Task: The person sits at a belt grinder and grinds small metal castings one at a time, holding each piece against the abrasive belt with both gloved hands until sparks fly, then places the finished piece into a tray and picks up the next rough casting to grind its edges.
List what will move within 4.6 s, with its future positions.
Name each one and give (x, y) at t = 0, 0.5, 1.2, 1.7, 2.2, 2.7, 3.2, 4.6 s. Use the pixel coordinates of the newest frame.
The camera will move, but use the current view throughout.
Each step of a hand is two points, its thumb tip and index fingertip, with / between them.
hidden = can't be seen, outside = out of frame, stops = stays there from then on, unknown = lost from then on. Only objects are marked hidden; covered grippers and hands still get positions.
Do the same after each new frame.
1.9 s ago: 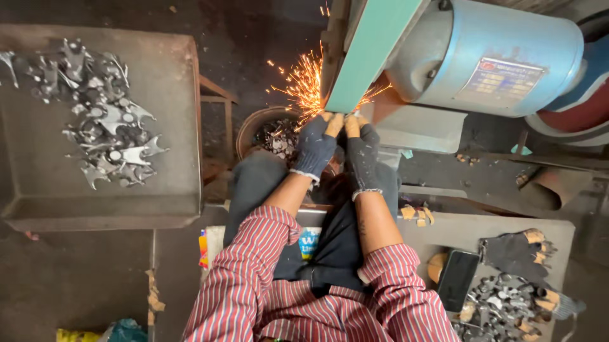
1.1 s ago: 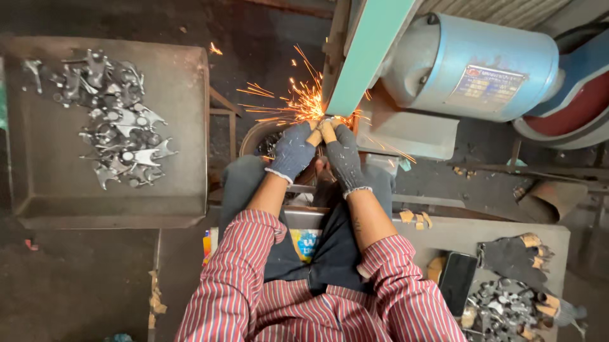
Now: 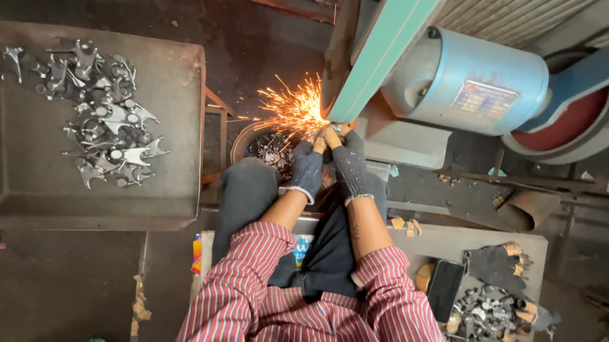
forked metal casting: (336, 128) (335, 128) (347, 133) (329, 155) (321, 152) (324, 162) (330, 137) (325, 130)
left hand: (322, 134)/(328, 131) (332, 131)/(329, 134) (345, 137)/(344, 136) (329, 173)/(333, 146) (319, 135)/(327, 134) (323, 188)/(323, 145) (335, 162)/(341, 147) (323, 125)/(319, 124)
right hand: (328, 130)/(327, 130) (343, 133)/(335, 130) (357, 142)/(350, 138) (328, 172)/(330, 148) (322, 143)/(315, 144) (321, 185)/(328, 164) (322, 160)/(323, 140) (329, 128)/(323, 130)

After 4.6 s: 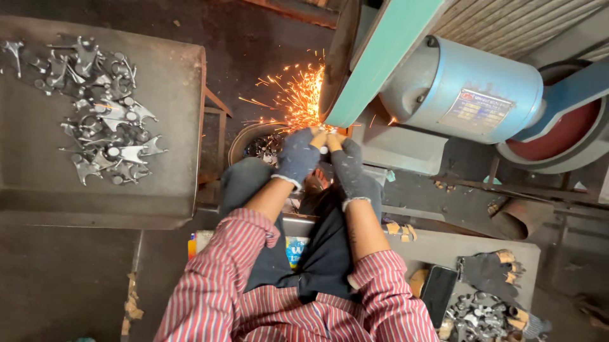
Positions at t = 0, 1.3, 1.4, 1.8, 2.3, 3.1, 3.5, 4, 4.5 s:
forked metal casting: hidden hidden hidden (317, 170) (309, 133) (356, 133) (338, 139) (335, 129) (342, 134)
left hand: (325, 131)/(321, 130) (220, 124)/(219, 120) (274, 152)/(270, 141) (316, 174)/(315, 165) (309, 140)/(311, 139) (352, 140)/(354, 135) (328, 152)/(333, 142) (330, 137)/(328, 130) (330, 141)/(332, 135)
right hand: (331, 134)/(325, 136) (276, 189)/(283, 165) (283, 179)/(297, 146) (324, 162)/(309, 167) (322, 133)/(313, 139) (359, 143)/(360, 134) (335, 144)/(336, 135) (335, 132)/(331, 136) (336, 138)/(331, 135)

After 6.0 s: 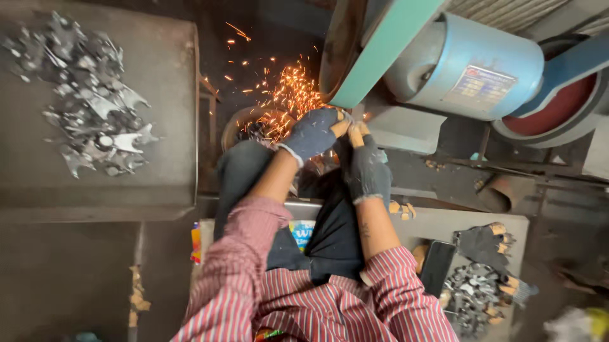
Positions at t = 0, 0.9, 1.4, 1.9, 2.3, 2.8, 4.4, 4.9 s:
forked metal casting: (350, 118) (320, 120) (336, 154) (331, 159) (326, 117) (323, 132) hidden hidden
left hand: (345, 125)/(343, 123) (320, 134)/(326, 124) (324, 172)/(333, 136) (338, 179)/(344, 148) (325, 124)/(331, 123) (326, 137)/(330, 123) (137, 74)/(120, 64) (264, 148)/(251, 130)
right hand: (349, 128)/(347, 126) (319, 127)/(315, 126) (330, 167)/(346, 122) (332, 187)/(337, 149) (317, 123)/(316, 125) (317, 142)/(318, 124) (320, 152)/(318, 141) (298, 153)/(299, 135)

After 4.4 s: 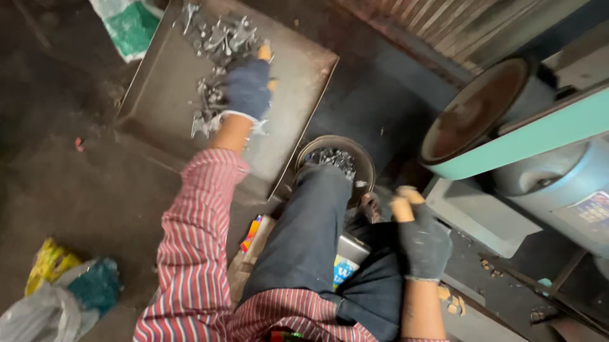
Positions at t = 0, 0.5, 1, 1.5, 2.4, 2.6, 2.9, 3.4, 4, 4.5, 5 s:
forked metal casting: hidden (366, 181) (408, 195) (411, 172) (423, 197) (425, 190) (412, 170) (413, 172) (410, 170) (424, 177) (429, 182)
left hand: (274, 81)/(265, 70) (351, 181)/(346, 161) (400, 204)/(398, 197) (403, 175)/(406, 175) (410, 210)/(412, 192) (416, 202)/(419, 194) (399, 177)/(402, 169) (413, 178)/(405, 172) (406, 173)/(410, 172) (421, 179)/(419, 177) (426, 188)/(423, 183)
right hand: (399, 207)/(401, 196) (377, 199)/(383, 183) (413, 204)/(393, 193) (414, 187)/(412, 181) (429, 201)/(437, 190) (423, 192)/(427, 184) (413, 173)/(403, 172) (423, 175)/(412, 164) (415, 174)/(410, 174) (431, 184)/(422, 180) (437, 190)/(427, 185)

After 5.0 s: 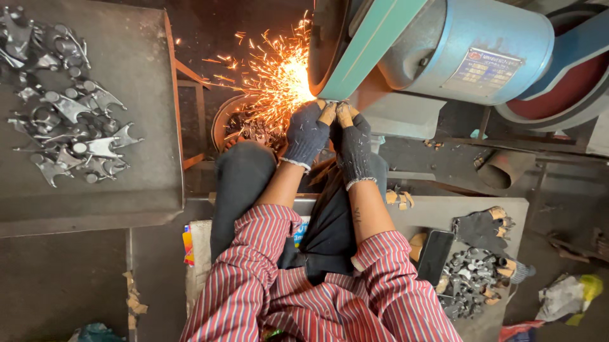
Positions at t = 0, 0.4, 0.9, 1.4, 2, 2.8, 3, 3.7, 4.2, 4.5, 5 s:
forked metal casting: (333, 102) (315, 130) (316, 113) (317, 114) (329, 170) (315, 115) (313, 108) (320, 128) (325, 102) (343, 104) hidden
left hand: (332, 109)/(329, 105) (311, 151)/(310, 132) (319, 106)/(327, 106) (324, 130)/(330, 110) (334, 190)/(338, 152) (318, 112)/(324, 110) (315, 122)/(320, 110) (330, 149)/(338, 123) (324, 104)/(317, 99) (345, 119)/(341, 121) (311, 154)/(291, 114)
right hand: (343, 106)/(333, 105) (318, 148)/(323, 135) (307, 127)/(305, 107) (311, 129)/(308, 116) (331, 176)/(324, 166) (317, 110)/(306, 109) (313, 116)/(310, 119) (321, 143)/(315, 129) (330, 108)/(321, 111) (355, 100)/(342, 107) (366, 140)/(358, 127)

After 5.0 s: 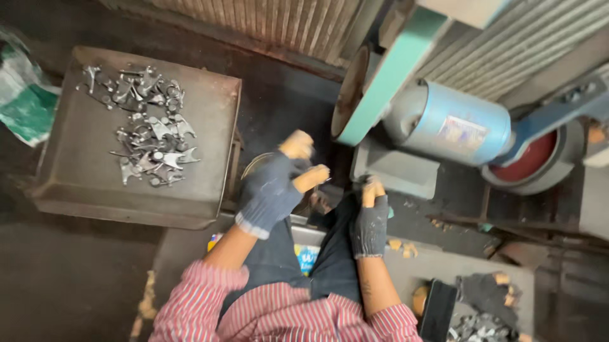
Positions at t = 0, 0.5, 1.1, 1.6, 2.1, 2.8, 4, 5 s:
forked metal casting: (187, 156) (187, 156) hidden hidden (304, 188) (333, 163) (357, 160) (335, 157)
left hand: (331, 165)/(320, 143) outside (220, 200)/(203, 173) (210, 148)/(208, 144) (295, 195)/(290, 176) (328, 172)/(323, 167) (350, 168)/(355, 167) (335, 170)/(331, 169)
right hand: (372, 182)/(367, 174) (299, 218)/(307, 202) (296, 220)/(305, 205) (289, 224)/(297, 207) (312, 197)/(311, 185) (339, 164)/(323, 164) (362, 166)/(358, 160) (339, 157)/(329, 157)

